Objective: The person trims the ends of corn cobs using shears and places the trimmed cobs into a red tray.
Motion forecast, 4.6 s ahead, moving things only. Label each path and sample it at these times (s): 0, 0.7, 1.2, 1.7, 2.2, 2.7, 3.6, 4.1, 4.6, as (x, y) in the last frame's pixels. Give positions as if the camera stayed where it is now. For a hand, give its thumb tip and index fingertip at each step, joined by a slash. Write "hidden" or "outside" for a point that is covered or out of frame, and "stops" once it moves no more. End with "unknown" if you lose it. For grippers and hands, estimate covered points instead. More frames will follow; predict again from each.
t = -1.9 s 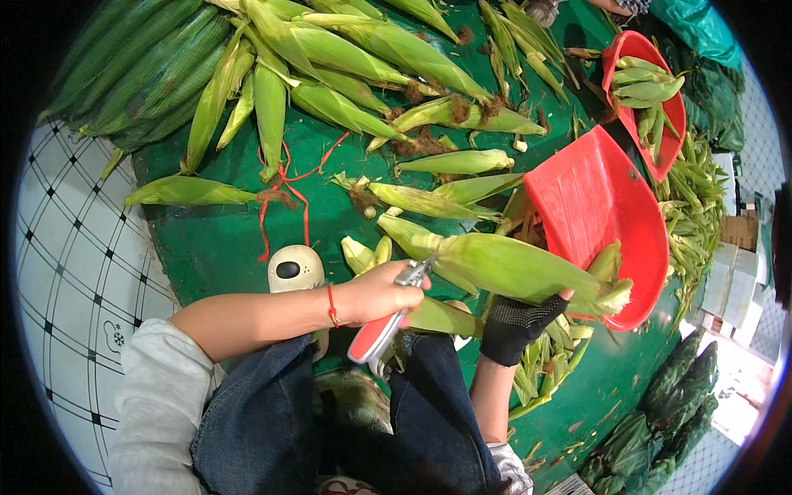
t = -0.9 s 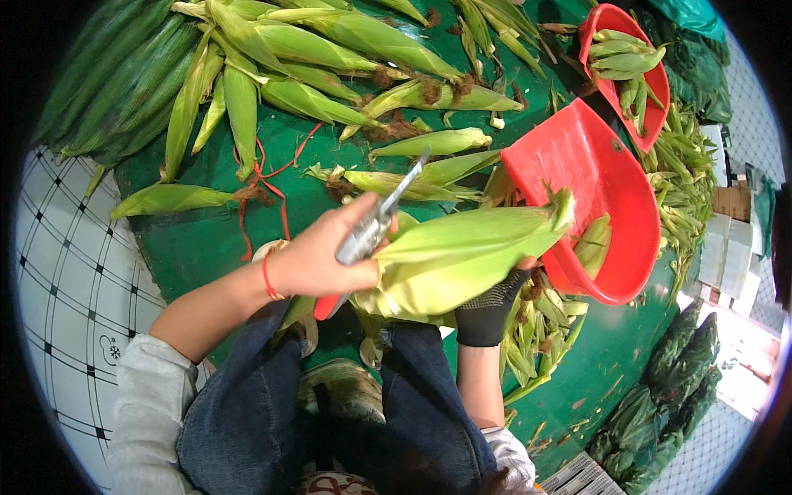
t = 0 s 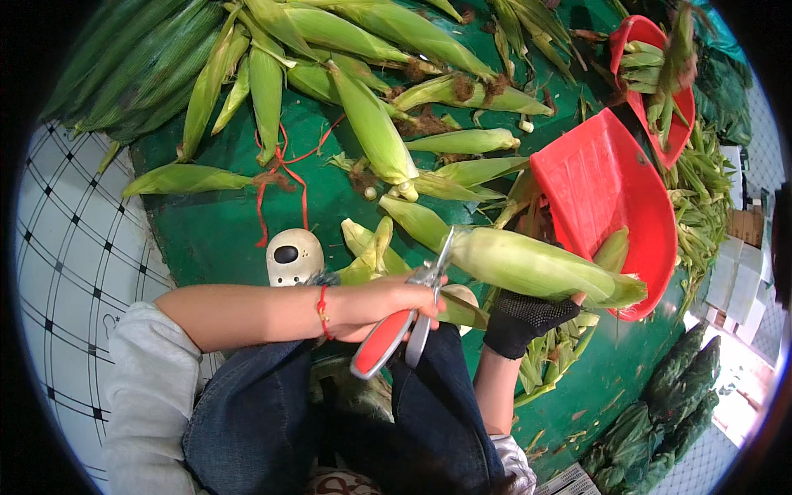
red-handled pruning shears: (408, 309) (398, 267) (369, 262) (388, 228) (387, 179) (355, 230) (267, 160) (346, 226) (388, 244)
corn cob: (538, 269) (495, 281) (471, 263) (472, 227) (456, 211) (480, 238) (627, 170) stops
corn cob: (266, 97) (266, 97) (266, 97) (266, 97) (266, 97) (266, 97) (285, 103) (410, 180) (532, 177)
left hand: (431, 308)/(442, 280) (400, 317)/(408, 253) (385, 302)/(402, 246) (388, 254)/(410, 174) (357, 192)/(378, 148) (332, 250)/(354, 199) (290, 125)/(288, 117) (381, 182)/(402, 192) (406, 241)/(415, 220)
right hand: (581, 296)/(566, 258) (519, 254)/(501, 221) (556, 234)/(530, 211) (453, 240)/(461, 210) (447, 249)/(482, 225) (483, 274)/(510, 242) (451, 250)/(462, 212) (390, 253)/(382, 214) (581, 194)/(579, 189)

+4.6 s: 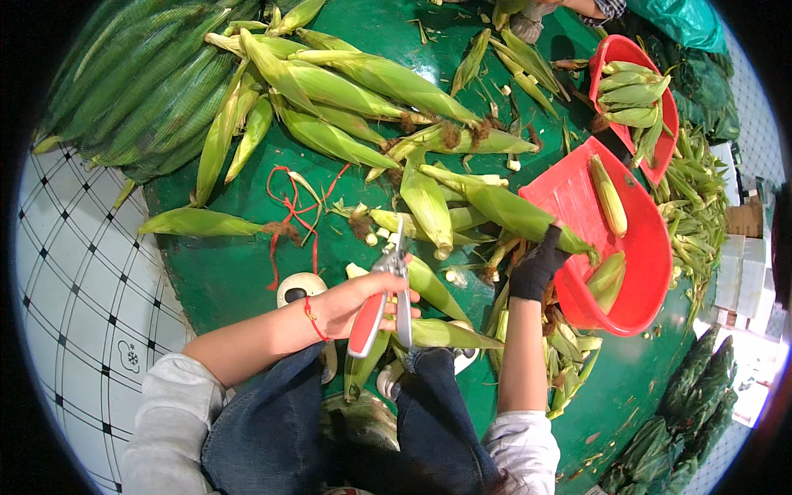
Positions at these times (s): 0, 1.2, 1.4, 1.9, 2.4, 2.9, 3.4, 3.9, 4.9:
red-handled pruning shears: (387, 285) (369, 321) (387, 309) (380, 306) (395, 279) (407, 268) (398, 243) (389, 234) (441, 259)
corn cob: (517, 214) (554, 288) (530, 288) (478, 304) (508, 271) (462, 293) (433, 283) (432, 264) (453, 235)
corn stalk piece with husk leaves: hidden (421, 267) (440, 227) (390, 165) stops
left hand: (402, 281)/(412, 263) (386, 315)/(393, 308) (414, 328)/(415, 293) (396, 340)/(409, 301) (396, 309)/(408, 255) (382, 285)/(417, 250) (420, 267)/(418, 232) (406, 251)/(417, 224) (423, 277)/(436, 236)
right hand: (564, 224)/(565, 219) (648, 323)/(643, 299) (624, 309)/(612, 297) (581, 279)/(554, 252) (540, 259)/(539, 233) (450, 285)/(467, 259) (420, 296)/(444, 264) (428, 275)/(459, 260) (432, 281)/(439, 262)

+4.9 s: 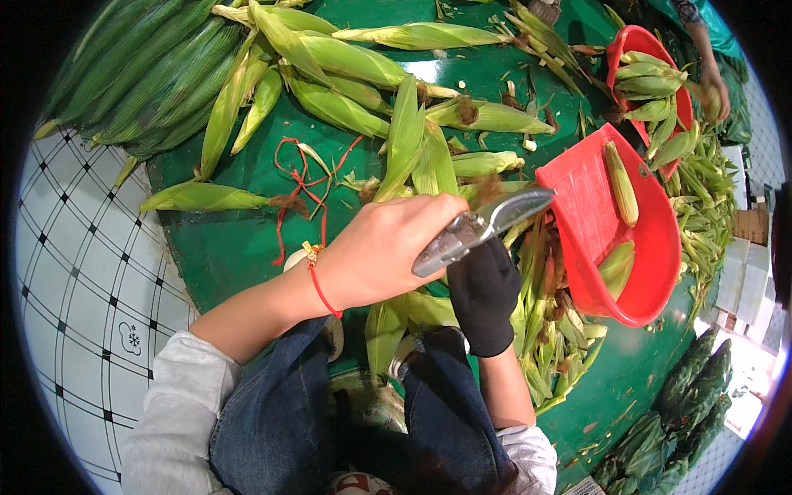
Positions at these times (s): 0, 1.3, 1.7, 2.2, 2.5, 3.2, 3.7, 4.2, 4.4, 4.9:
red-handled pruning shears: (464, 235) (388, 209) (386, 204) (433, 222) (437, 215) (427, 209) (449, 243) (437, 284) (429, 289) (412, 267)
corn cob: (476, 210) (461, 268) (474, 256) (509, 264) (495, 241) (479, 237) (510, 254) (514, 259) (496, 264) (497, 281)
left hand: (443, 254)/(460, 210) (387, 237)/(416, 209) (400, 227)/(421, 202) (470, 267)/(458, 215) (469, 239)/(467, 214) (452, 243)/(461, 209) (466, 295)/(472, 235) (407, 313)/(440, 252) (402, 318)/(430, 258) (411, 307)/(423, 245)
right hand: (450, 258)/(459, 238) (411, 304)/(442, 238) (409, 277)/(442, 230) (486, 282)/(489, 228) (463, 268)/(466, 228) (479, 267)/(478, 220) (491, 278)/(498, 237) (479, 279)/(511, 247) (466, 283)/(500, 250) (459, 298)/(485, 263)

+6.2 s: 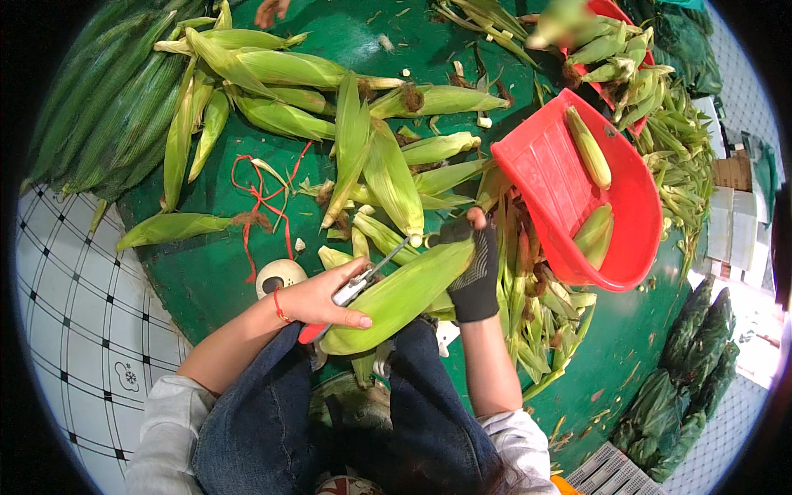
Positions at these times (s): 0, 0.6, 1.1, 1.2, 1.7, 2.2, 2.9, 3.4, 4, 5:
red-handled pruning shears: (353, 290) (373, 269) (191, 248) (201, 237) (315, 252) (367, 250) (377, 258) (352, 230) (351, 231) (337, 186)
corn cob: (398, 297) (417, 265) (580, 195) (589, 182) stops
corn cob: (173, 228) (173, 228) (159, 233) (169, 226) (366, 191) (456, 221) (419, 233) (426, 260) (387, 271) (419, 200)
left hand: (371, 323)/(377, 279) (377, 303)/(375, 252) (175, 225)/(174, 245) (177, 218)/(178, 239) (328, 227)/(321, 215) (390, 286)/(373, 225) (365, 286)/(389, 232) (380, 259)/(368, 223) (376, 261)/(389, 222) (345, 204)/(372, 154)
right hand: (481, 216)/(462, 217) (464, 261)/(449, 242) (560, 231)/(553, 216) (477, 235)/(471, 222) (423, 222)/(432, 194) (523, 221)/(507, 181) (420, 261)/(434, 223) (415, 283)/(429, 237) (388, 300)/(407, 237) (482, 182)/(469, 182)

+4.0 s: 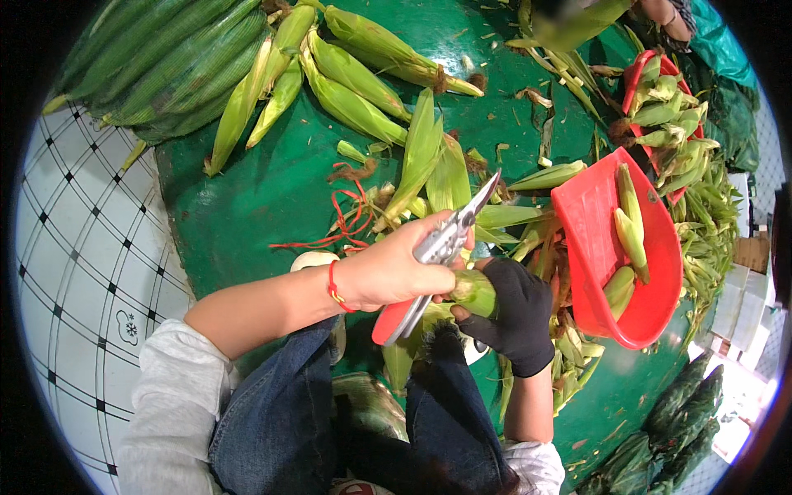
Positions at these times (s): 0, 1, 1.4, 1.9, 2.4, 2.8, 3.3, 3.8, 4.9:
red-handled pruning shears: (439, 247) (445, 204) (433, 237) (475, 311) (481, 282) (503, 270) (441, 329) (438, 319) (406, 249)
corn cob: (471, 295) (518, 237) (486, 274) (488, 290) (514, 333) (522, 331) (555, 291) (539, 286) (544, 310)
left hand: (456, 281)/(473, 247) (448, 222)/(478, 180) (449, 306)/(459, 230) (453, 320)/(480, 288) (485, 310)/(508, 281) (507, 290)/(525, 257) (458, 335)/(469, 304) (445, 329)/(465, 299) (453, 344)/(461, 298)
right hand: (450, 319)/(482, 265) (562, 232)/(548, 228) (527, 278)/(514, 264) (516, 296)/(495, 288) (566, 323)/(544, 317) (489, 323)/(509, 289) (607, 331)/(599, 300) (594, 330)/(584, 299) (604, 329)/(586, 290)

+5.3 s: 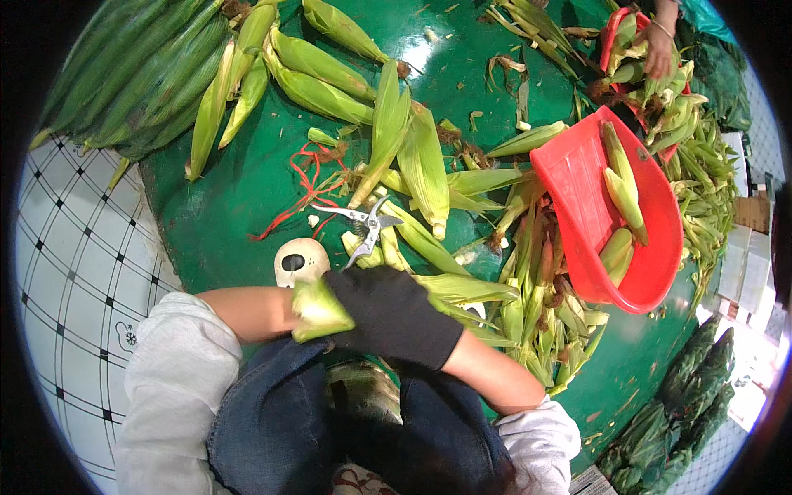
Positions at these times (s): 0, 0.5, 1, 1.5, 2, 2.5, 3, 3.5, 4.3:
red-handled pruning shears: (368, 224) (368, 224) (368, 224) (368, 224) (369, 221) (388, 317) (398, 273) (406, 249) (396, 210)
corn cob: (324, 307) (528, 269) (536, 280) (548, 305) (520, 257) (546, 267) (530, 266) (448, 274) (464, 243)
green corn husk leaves: hidden (454, 316) (477, 224) (478, 211) stops
pale green corn husk: hidden hidden hidden (476, 279) (433, 222) (483, 141) stops
left hand: (404, 324)/(410, 293) (384, 320)/(395, 284) (463, 320)/(479, 257) (436, 306)/(450, 289) (353, 260)/(357, 210) (403, 326)/(433, 285) (415, 285)/(429, 252) (416, 280)/(417, 228) (416, 229)/(430, 186)
right hand: (351, 325)/(350, 278) (570, 282)/(554, 262) (608, 278)/(589, 249) (595, 281)/(576, 249) (586, 275)/(572, 253) (618, 309)/(599, 262) (600, 288)/(578, 256) (430, 288)/(466, 247) (502, 247)/(470, 216)

